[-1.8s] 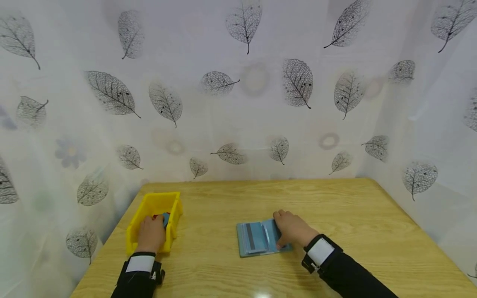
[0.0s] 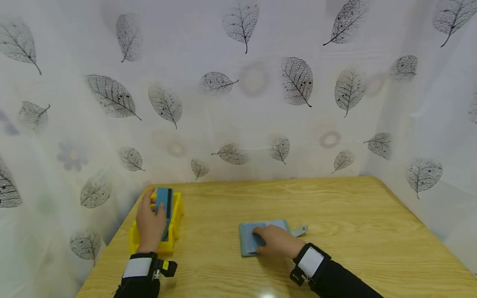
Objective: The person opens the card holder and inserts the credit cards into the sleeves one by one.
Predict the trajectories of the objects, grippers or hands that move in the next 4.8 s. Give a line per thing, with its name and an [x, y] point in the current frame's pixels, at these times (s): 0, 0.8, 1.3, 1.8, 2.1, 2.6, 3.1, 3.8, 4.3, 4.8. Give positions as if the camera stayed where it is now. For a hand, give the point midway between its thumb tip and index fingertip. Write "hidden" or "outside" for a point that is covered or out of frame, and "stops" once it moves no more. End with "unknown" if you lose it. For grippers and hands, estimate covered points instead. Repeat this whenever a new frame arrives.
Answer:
blue credit card with black stripe: [164, 204] [265, 228] [273, 230] [271, 232] [269, 233] [265, 234] stops
left hand: [159, 198] [258, 232] [258, 237] stops
right hand: [253, 244] [264, 229] [271, 230] [274, 234] [273, 235] [270, 239] [269, 243] [276, 239] stops

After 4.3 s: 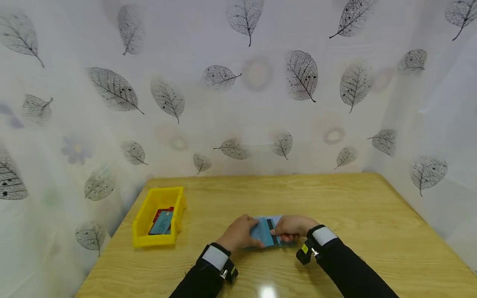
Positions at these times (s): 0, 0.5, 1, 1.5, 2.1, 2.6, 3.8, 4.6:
blue credit card with black stripe: [267, 232] [267, 230] [258, 231] [256, 232] [253, 230] hidden hidden hidden
left hand: [261, 233] [262, 233] [262, 234] [251, 227] [239, 216] [261, 229] stops
right hand: [276, 237] [276, 235] [268, 232] [287, 223] [288, 234] [274, 227] [262, 227] [263, 230]

